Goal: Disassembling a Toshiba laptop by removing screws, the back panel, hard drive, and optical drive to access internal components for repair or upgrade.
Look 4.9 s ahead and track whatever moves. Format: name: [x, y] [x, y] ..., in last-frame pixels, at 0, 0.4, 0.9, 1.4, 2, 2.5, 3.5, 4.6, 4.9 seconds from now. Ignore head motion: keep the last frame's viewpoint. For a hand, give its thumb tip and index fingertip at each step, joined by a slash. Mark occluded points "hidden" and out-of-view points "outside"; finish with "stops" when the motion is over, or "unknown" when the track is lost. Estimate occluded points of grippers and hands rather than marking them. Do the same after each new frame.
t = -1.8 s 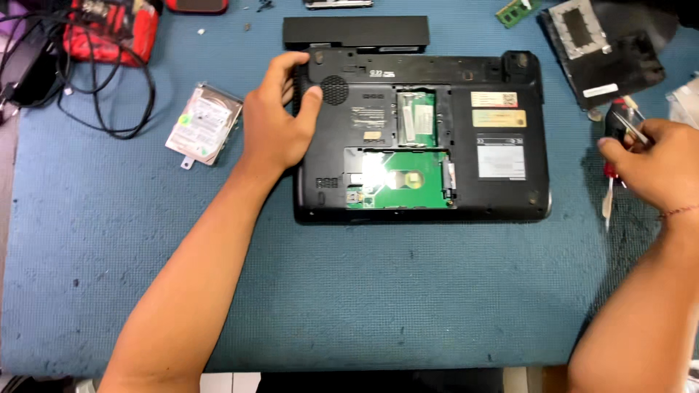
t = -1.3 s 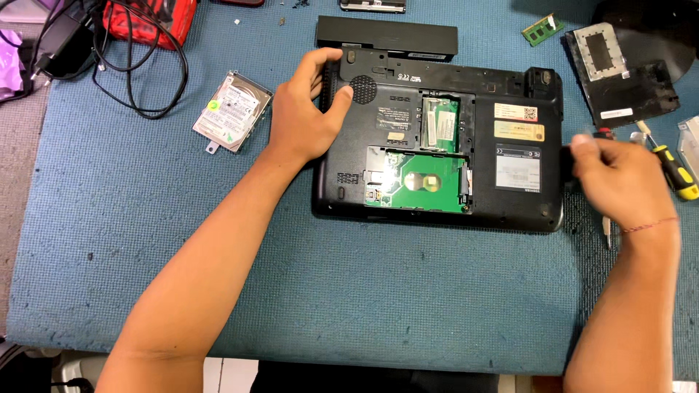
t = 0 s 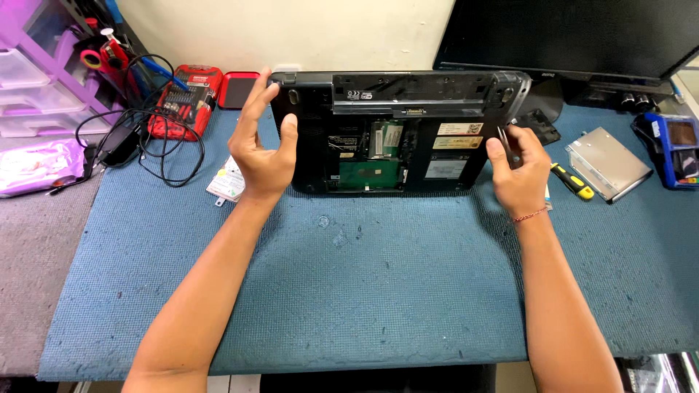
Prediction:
black Toshiba laptop: [391, 133] [395, 141] [392, 139] [390, 157] [379, 184] [394, 168] [377, 113] [572, 145] [504, 136]
metal tweezers: [506, 142] [523, 144] hidden hidden [466, 179] hidden hidden outside outside
left hand: [292, 116]/[280, 88] [289, 132]/[260, 97] [293, 148]/[263, 117] [293, 168]/[284, 144] [283, 208]/[300, 172] [300, 195]/[295, 173] [331, 158]/[299, 124] [520, 189]/[536, 134] [382, 123]/[372, 108]
right hand: [492, 139]/[498, 135] [501, 135]/[521, 113] [534, 130]/[510, 119] [537, 144]/[497, 142] [455, 206]/[460, 160] [506, 141]/[474, 151] [427, 154]/[455, 163] [594, 211]/[672, 231] [607, 205]/[691, 217]

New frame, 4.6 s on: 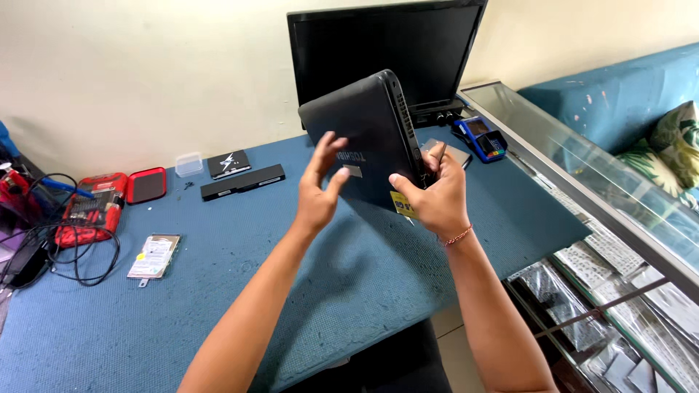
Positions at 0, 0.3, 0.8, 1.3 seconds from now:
black Toshiba laptop: [366, 142] [340, 151] [274, 214] [275, 211]
metal tweezers: [440, 156] [452, 142] [359, 166] [346, 172]
left hand: [354, 177]/[348, 142] [266, 169]/[259, 163] [204, 217]/[202, 224] [218, 230]/[198, 252]
right hand: [397, 175]/[432, 170] [396, 168]/[435, 160] [338, 180]/[350, 173] [329, 191]/[344, 181]

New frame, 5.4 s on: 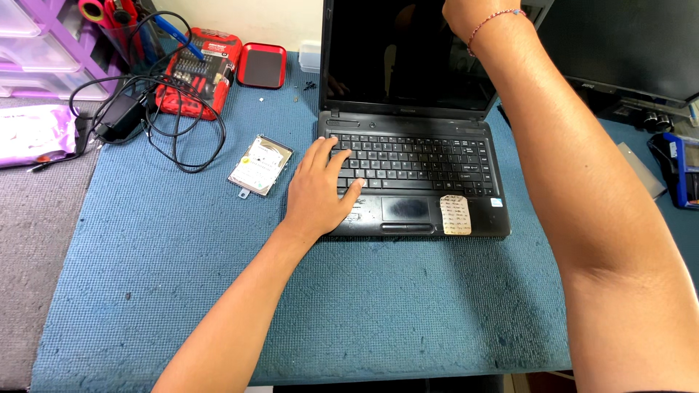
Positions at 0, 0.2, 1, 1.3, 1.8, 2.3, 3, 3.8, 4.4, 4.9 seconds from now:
black Toshiba laptop: [413, 142] [416, 141] [420, 139] [424, 152] [424, 165] [433, 164] [425, 165] stops
metal tweezers: hidden [470, 11] [567, 128] [590, 138] [565, 144] [560, 151] [552, 156] [564, 165] [571, 164] [588, 163]
left hand: [359, 183]/[348, 155] [361, 179]/[345, 143] [339, 120]/[323, 89] [335, 128]/[318, 94] [357, 146]/[334, 109] [374, 157]/[374, 134] [347, 136]/[358, 136] [342, 135]/[354, 130] [343, 136]/[357, 131] [347, 138]/[357, 134]

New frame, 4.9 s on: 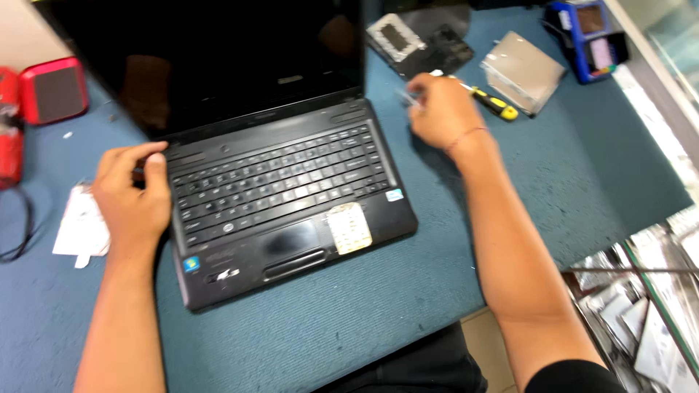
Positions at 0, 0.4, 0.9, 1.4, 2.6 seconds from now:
metal tweezers: [412, 99] [419, 136] stops
left hand: [153, 159]/[164, 148] [152, 159]/[162, 146] [153, 157]/[163, 145] [154, 157]/[163, 147] [348, 143]/[339, 118]
right hand: [417, 106]/[406, 94] [425, 102]/[426, 93] [461, 103]/[467, 103] [379, 110]/[377, 109] [375, 108]/[374, 109]

